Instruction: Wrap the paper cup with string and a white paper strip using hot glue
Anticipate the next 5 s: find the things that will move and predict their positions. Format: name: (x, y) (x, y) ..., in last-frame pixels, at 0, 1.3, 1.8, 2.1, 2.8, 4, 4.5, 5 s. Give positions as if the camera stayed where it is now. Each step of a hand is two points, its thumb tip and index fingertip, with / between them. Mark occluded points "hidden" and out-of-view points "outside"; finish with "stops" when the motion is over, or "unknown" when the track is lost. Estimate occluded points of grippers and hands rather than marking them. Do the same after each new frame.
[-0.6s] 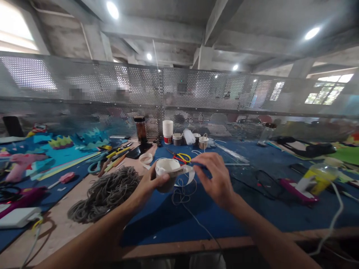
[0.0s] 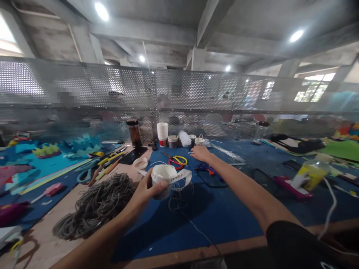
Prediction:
string-wrapped paper cup: (163, 182) (158, 177) (166, 190) (167, 190) (164, 181) (163, 180) (166, 183) (166, 182)
white printed paper strip: (184, 176) (177, 171) (181, 194) (182, 195) (184, 181) (177, 177) (167, 182) (166, 185)
short white string: hidden (191, 167) (188, 177) (189, 176) (182, 178) (176, 184) (184, 183) (186, 179)
left hand: (168, 180)/(166, 170) (157, 173)/(164, 166) (164, 196)/(176, 182) (166, 198)/(176, 182) (171, 182)/(169, 174) (169, 180)/(169, 172) (173, 184)/(170, 175) (174, 189)/(170, 175)
right hand: (191, 155)/(191, 150) (190, 164)/(186, 162) (185, 173)/(181, 173) (185, 169)/(188, 173) (189, 170)/(189, 173) (180, 193)/(168, 189) (182, 190)/(169, 184) (182, 186)/(169, 183)

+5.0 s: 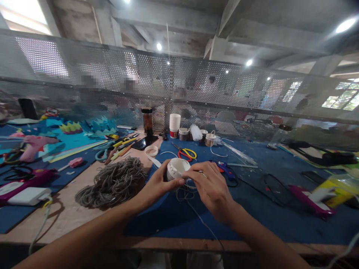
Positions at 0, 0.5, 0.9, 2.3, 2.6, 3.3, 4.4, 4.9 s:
white printed paper strip: (178, 175) (180, 173) (180, 174) (182, 182) (183, 183) (191, 183) (198, 178) (193, 168)
short white string: (199, 173) hidden hidden hidden hidden hidden hidden (201, 205)
left hand: (186, 180)/(181, 166) (185, 178)/(180, 166) (186, 180)/(180, 166) (189, 191)/(185, 170) (189, 189)/(186, 171) (187, 184)/(184, 169) (184, 178)/(183, 165) (179, 169)/(180, 161)
right hand: (195, 178)/(182, 173) (194, 182)/(185, 176) (193, 181)/(183, 177) (191, 180)/(186, 183) (193, 179)/(188, 181) (197, 177)/(189, 175) (205, 175)/(196, 173) (195, 197)/(192, 194)

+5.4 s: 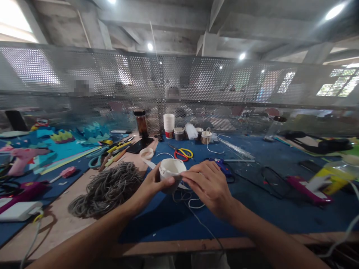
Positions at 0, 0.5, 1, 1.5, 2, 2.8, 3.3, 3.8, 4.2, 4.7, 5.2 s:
white printed paper strip: (181, 177) (190, 181) (194, 180) (193, 183) (183, 186) (186, 184) (192, 183) (174, 180) (174, 180) (188, 184) (188, 180)
left hand: (175, 177)/(174, 166) (177, 182)/(176, 168) (177, 182)/(176, 168) (179, 186)/(177, 170) (179, 182)/(176, 167) (180, 185)/(175, 168) stops
right hand: (188, 180)/(181, 174) (183, 181)/(183, 179) (185, 181)/(183, 174) (182, 183)/(182, 182) (182, 183)/(178, 179) (182, 181)/(178, 178) (179, 181)/(179, 184) (179, 184)/(175, 180) (180, 179)/(175, 174) (175, 181)/(174, 181) (176, 182)/(174, 174)

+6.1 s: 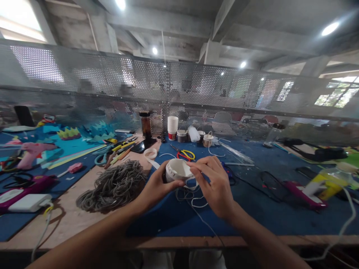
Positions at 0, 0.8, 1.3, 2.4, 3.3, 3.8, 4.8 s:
string-wrapped paper cup: (178, 173) (179, 176) (181, 178) (177, 177) (164, 165) (152, 162) (151, 159)
white printed paper strip: (191, 179) (195, 187) (194, 187) (194, 178) (187, 171) (182, 171) (176, 161)
red and yellow scissors: (185, 155) (185, 155) (185, 155) (185, 155) (185, 155) (185, 160) (182, 192)
left hand: (185, 181)/(179, 165) (182, 180)/(181, 168) (181, 177)/(186, 172) (175, 168)/(184, 171) (166, 157)/(171, 157) (155, 154)/(161, 153) (149, 151)/(155, 148)
right hand: (193, 170)/(185, 166) (197, 173)/(191, 171) (193, 176)/(190, 174) (208, 163)/(204, 159) (185, 157)/(186, 153) unknown

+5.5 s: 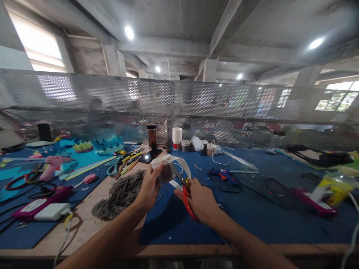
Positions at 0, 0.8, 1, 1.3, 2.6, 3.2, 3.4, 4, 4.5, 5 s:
string-wrapped paper cup: (163, 169) (165, 171) (165, 171) (165, 171) (164, 170) (165, 170) (164, 169) (168, 172) (177, 175) (184, 173)
white printed paper strip: (183, 165) (185, 166) (186, 166) (183, 168) (184, 168) (194, 183) stops
red and yellow scissors: (186, 191) (188, 189) (188, 189) (188, 190) (192, 191) (193, 190) (198, 184) (189, 164) (192, 163) (195, 162)
left hand: (163, 162)/(164, 157) (168, 166)/(166, 158) (169, 166)/(167, 158) (169, 165)/(167, 160) (169, 166)/(166, 158) (170, 167)/(166, 160) (165, 164)/(168, 160) (161, 163)/(171, 162) (178, 171)/(179, 167) (186, 170)/(187, 166)
right hand: (177, 189)/(186, 188) (180, 186)/(191, 188) (181, 186)/(191, 188) (181, 186)/(191, 192) (183, 187)/(192, 197) (185, 187)/(195, 195) (188, 179)/(195, 187) (189, 160)/(191, 156) (184, 166)/(182, 168) (193, 170)/(190, 166)

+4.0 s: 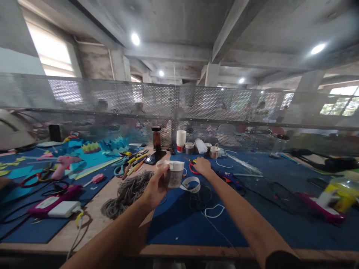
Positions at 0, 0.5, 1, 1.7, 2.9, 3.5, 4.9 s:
string-wrapped paper cup: (175, 173) (184, 176) (191, 175) (190, 178) (190, 180) (191, 178) (185, 174)
red and yellow scissors: (194, 166) (196, 165) (201, 164) stops
blue hot glue gun: (229, 178) (229, 178) (229, 178) (229, 178) (229, 178) (229, 178) (228, 162)
left hand: (169, 164)/(177, 164) (185, 172)/(186, 168) (192, 172)/(193, 168) (191, 177)/(188, 170) (187, 176)/(192, 171) (195, 187)/(191, 171) (191, 181)/(187, 168)
right hand: (193, 162)/(195, 158) (191, 167)/(188, 169) (199, 171)/(197, 168) (198, 175)/(198, 176) (198, 173)/(197, 173) (200, 169)/(198, 172) (227, 164)/(229, 172)

